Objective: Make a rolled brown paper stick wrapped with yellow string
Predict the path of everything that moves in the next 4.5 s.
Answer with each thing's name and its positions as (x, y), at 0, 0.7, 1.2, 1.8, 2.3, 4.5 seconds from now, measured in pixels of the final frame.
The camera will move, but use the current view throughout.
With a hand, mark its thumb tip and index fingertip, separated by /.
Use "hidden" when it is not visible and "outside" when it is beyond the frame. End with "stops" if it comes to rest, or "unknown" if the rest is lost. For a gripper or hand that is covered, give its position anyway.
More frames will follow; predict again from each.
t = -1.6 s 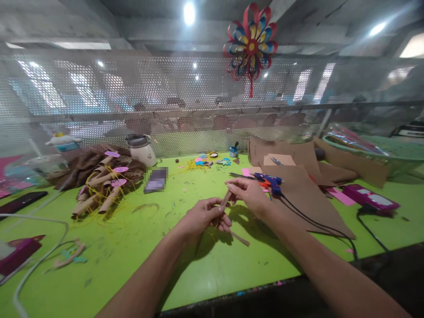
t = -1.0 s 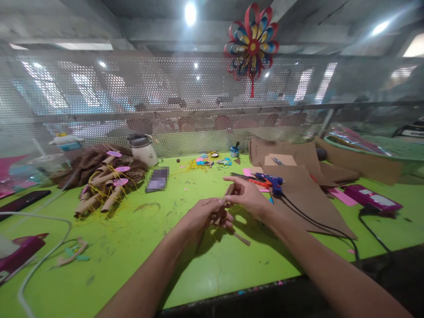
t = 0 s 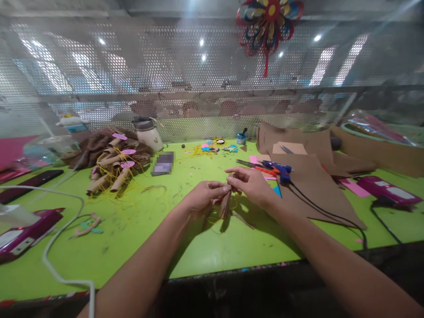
rolled brown paper stick: (225, 201) (214, 177) (197, 167) (200, 167) (209, 173) (210, 175)
blue hot glue gun: (278, 170) (278, 170) (278, 170) (278, 170) (278, 170) (285, 162)
yellow string: (215, 218) (223, 210) (231, 233) (219, 203) (221, 194) hidden
left hand: (233, 191)/(233, 192) (214, 172)/(215, 174) (193, 163)/(194, 166) (195, 163)/(196, 164) (206, 167)/(206, 171) (210, 175)/(213, 176)
right hand: (228, 180)/(225, 174) (231, 172)/(225, 180) (216, 205)/(211, 204) (219, 203)/(220, 211) (220, 193)/(224, 204) (284, 161)/(285, 162)

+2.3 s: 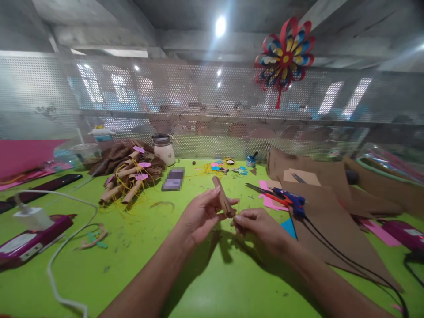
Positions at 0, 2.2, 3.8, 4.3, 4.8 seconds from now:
blue hot glue gun: (292, 201) (301, 192) (262, 205) stops
left hand: (222, 191)/(222, 194) (223, 198)/(226, 200) (226, 200)/(226, 203) (225, 199)/(225, 203) (229, 201)/(226, 205)
right hand: (233, 220)/(237, 233) (300, 191)/(301, 192) (266, 217)/(265, 223) (266, 222)/(263, 226) (267, 219)/(269, 225)

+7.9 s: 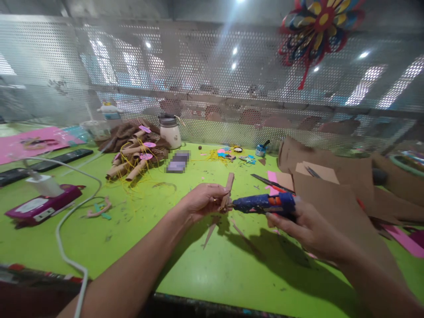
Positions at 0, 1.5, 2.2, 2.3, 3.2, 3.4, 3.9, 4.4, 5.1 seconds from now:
rolled brown paper stick: (227, 192) (229, 188) (226, 181) (224, 180) (223, 185) (223, 184) (217, 184) (221, 185) (231, 185)
blue hot glue gun: (266, 205) (278, 184) (274, 189) stops
left hand: (231, 192)/(227, 195) (231, 190)/(230, 193) (231, 186)/(229, 189) (231, 186)/(228, 188) (229, 184)/(226, 192) (229, 183)/(225, 191) (219, 178)/(219, 186) (226, 180)/(224, 188) (236, 191)/(236, 192)
right hand: (271, 217)/(275, 223) (277, 191)/(276, 180) (220, 199)/(226, 203) (223, 196)/(228, 205) (225, 199)/(229, 211) (225, 200)/(228, 211) (238, 192)/(234, 198) (245, 190)/(247, 209) (230, 200)/(233, 183)

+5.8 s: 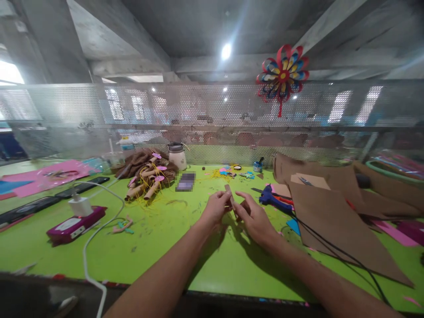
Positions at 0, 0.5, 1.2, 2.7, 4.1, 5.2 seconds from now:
rolled brown paper stick: (231, 200) (222, 196) (232, 202) (242, 212) (241, 205) (241, 206)
yellow string: (232, 220) (231, 224) (229, 230) hidden hidden hidden
left hand: (234, 191)/(232, 198) (220, 187)/(220, 191) (234, 193)/(238, 194) (238, 192)/(234, 196) (247, 204)/(246, 202) (249, 205)/(249, 205)
right hand: (236, 204)/(234, 194) (242, 201)/(239, 193) (248, 194)/(247, 196) (249, 194)/(252, 195) (258, 196)/(250, 183) (253, 203)/(243, 185)

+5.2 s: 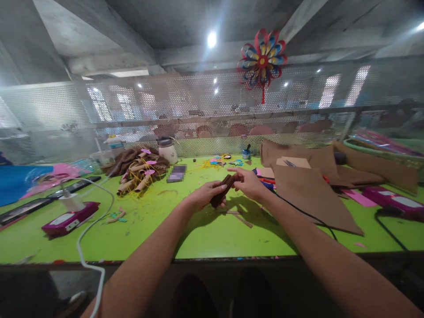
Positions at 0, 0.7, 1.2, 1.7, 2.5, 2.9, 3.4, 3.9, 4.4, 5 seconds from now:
rolled brown paper stick: (223, 189) (221, 191) (219, 197) (224, 171) (218, 179) (218, 179) (228, 187) (185, 165) (188, 170) (192, 172)
left hand: (229, 187)/(231, 188) (227, 188)/(229, 190) (229, 193)/(228, 200) (202, 166)/(204, 173) (221, 180)/(225, 182) (223, 183)/(225, 184) (232, 189)/(235, 192) (190, 166)/(193, 164) (192, 173)/(194, 171) (196, 175)/(198, 173)
right hand: (235, 185)/(225, 170) (233, 187)/(224, 174) (230, 190)/(226, 189) (232, 181)/(232, 183) (218, 189)/(222, 190) (224, 187)/(228, 192) (232, 174)/(234, 177) (238, 173)/(239, 176) (211, 164)/(212, 161) (219, 156)/(220, 157)

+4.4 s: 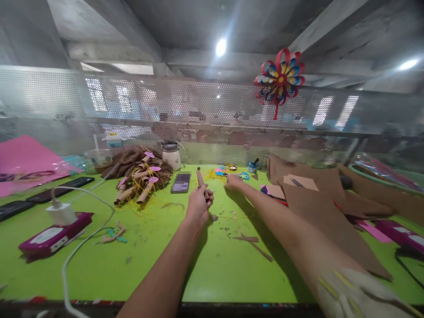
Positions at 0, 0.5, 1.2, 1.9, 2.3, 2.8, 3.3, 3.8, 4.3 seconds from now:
rolled brown paper stick: (201, 184) (205, 186) (212, 187) (233, 187) (231, 194) (234, 199) (225, 191) (232, 201) (232, 197)
yellow string: hidden (226, 180) (230, 211) (241, 204) (230, 224) (229, 227) (226, 221) (229, 229) (232, 226)
left hand: (205, 187)/(208, 185) (210, 189)/(212, 188) (215, 189)/(217, 191) (236, 193)/(239, 195) (235, 197)/(238, 198) (237, 204)/(238, 204) (227, 195)/(230, 194) (235, 203)/(239, 205) (236, 201)/(239, 201)
right hand: (221, 176)/(221, 173) (234, 171)/(235, 172) (242, 212)/(246, 216) (248, 200)/(250, 202) (251, 192)/(250, 194) (261, 176)/(259, 179) (254, 161)/(254, 164) (246, 169)/(245, 173) (234, 222)/(233, 226)

